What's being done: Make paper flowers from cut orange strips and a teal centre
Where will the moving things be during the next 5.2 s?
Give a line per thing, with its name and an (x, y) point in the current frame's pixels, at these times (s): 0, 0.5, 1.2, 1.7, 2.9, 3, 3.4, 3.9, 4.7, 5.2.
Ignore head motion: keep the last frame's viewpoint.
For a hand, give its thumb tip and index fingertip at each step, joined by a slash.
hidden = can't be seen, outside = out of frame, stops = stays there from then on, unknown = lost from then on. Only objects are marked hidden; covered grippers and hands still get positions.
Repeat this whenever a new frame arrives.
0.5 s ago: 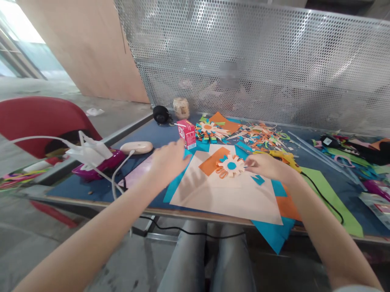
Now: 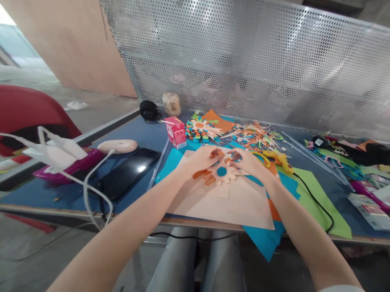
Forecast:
paper flower with teal centre: (222, 171) (223, 173) (225, 151) (224, 146) (226, 145) (225, 145) (226, 144) (223, 139) (190, 118) (206, 127)
smaller peach paper sheet: (214, 188) (214, 188) (214, 188) (214, 188) (214, 188) (214, 188) (214, 188) (214, 188) (189, 194) (191, 194)
left hand: (220, 155)/(222, 152) (219, 159)/(224, 152) (223, 151)/(217, 145) (220, 146)/(217, 140) (222, 148)/(218, 143) (221, 148)/(218, 143) (221, 147)/(218, 144) (218, 142)/(215, 139) (190, 123)/(186, 125) (203, 131)/(196, 130)
right hand: (232, 164)/(228, 155) (230, 163)/(225, 157) (240, 145)/(245, 142) (232, 153)/(236, 147) (231, 152)/(235, 149) (231, 152)/(235, 148) (231, 152)/(235, 149) (235, 147)/(233, 149) (216, 183)/(209, 184) (219, 172)/(215, 176)

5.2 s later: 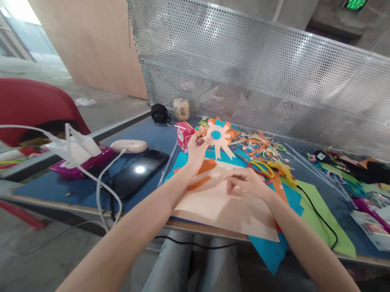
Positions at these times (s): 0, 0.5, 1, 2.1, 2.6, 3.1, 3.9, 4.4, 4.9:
paper flower with teal centre: (216, 135) (223, 137) (218, 133) (226, 151) stops
smaller peach paper sheet: (204, 199) (205, 207) stops
left hand: (213, 139)/(206, 136) (219, 140)/(212, 135) (214, 137)/(207, 135) (223, 152)/(218, 148) stops
right hand: (228, 179)/(222, 183) (224, 179)/(223, 183) (214, 180)/(207, 176) (243, 228)/(235, 230) (245, 239)/(228, 232) (245, 232)/(231, 225) (240, 245)/(227, 234) (241, 231)/(236, 208) (239, 227)/(231, 217)

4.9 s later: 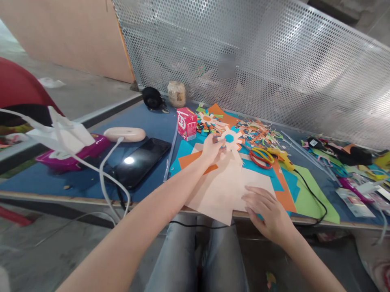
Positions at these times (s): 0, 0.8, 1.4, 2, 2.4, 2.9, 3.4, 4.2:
paper flower with teal centre: (229, 138) (230, 139) (229, 138) (239, 148) stops
left hand: (225, 140)/(221, 137) (225, 140)/(221, 137) (225, 139)/(221, 135) (237, 146)/(232, 143) stops
right hand: (248, 206)/(240, 199) (245, 195)/(235, 190) (242, 190)/(232, 179) (241, 189)/(231, 178) (239, 188)/(229, 181) (238, 187)/(234, 184) (238, 188)/(232, 184) (248, 192)/(239, 185)

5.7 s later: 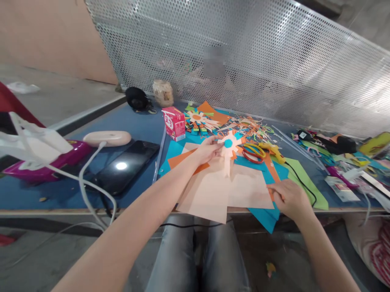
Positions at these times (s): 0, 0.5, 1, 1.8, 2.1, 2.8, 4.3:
small teal paper piece: hidden hidden (258, 193) (247, 173) (251, 177) (263, 189) (249, 174)
right hand: (272, 187)/(263, 187) (266, 179)/(255, 173) (262, 184)/(253, 177) (248, 173)/(242, 167) (255, 179)/(248, 175) (270, 195)/(264, 184) (259, 171)/(249, 170)

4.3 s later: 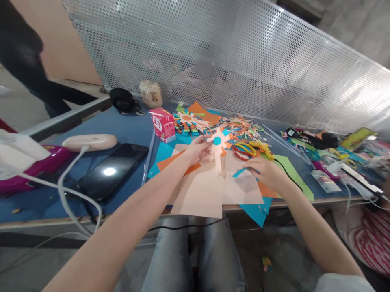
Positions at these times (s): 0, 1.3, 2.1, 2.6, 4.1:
paper flower with teal centre: (217, 141) (218, 142) (218, 142) (217, 142) (216, 132)
small teal paper piece: (240, 172) (240, 175) (252, 209) (249, 206) (237, 169)
left hand: (216, 142)/(212, 138) (216, 143)/(212, 138) (215, 144)/(212, 138) (216, 143)/(212, 138) (214, 135)/(207, 131)
right hand: (250, 168)/(241, 168) (247, 171)/(240, 177) (271, 204)/(262, 213) (260, 198)/(252, 204) (243, 145)/(234, 147)

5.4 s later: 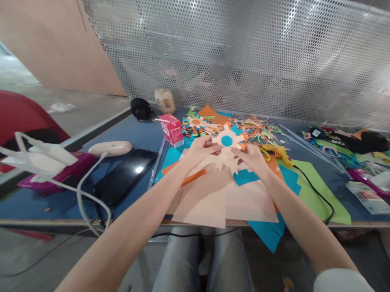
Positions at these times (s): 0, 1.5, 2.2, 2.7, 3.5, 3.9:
paper flower with teal centre: (227, 141) (229, 153) stops
orange paper strip: (194, 177) (204, 174) (217, 155) stops
yellow hot glue gun: (279, 152) (277, 150) (281, 125) (237, 133) stops
left hand: (224, 147)/(219, 143) (213, 163)/(211, 161) (219, 148)/(215, 143) (217, 148)/(214, 143) stops
right hand: (230, 150)/(234, 152) (274, 152)/(283, 149) (276, 134)/(287, 128) (243, 144)/(246, 134) stops

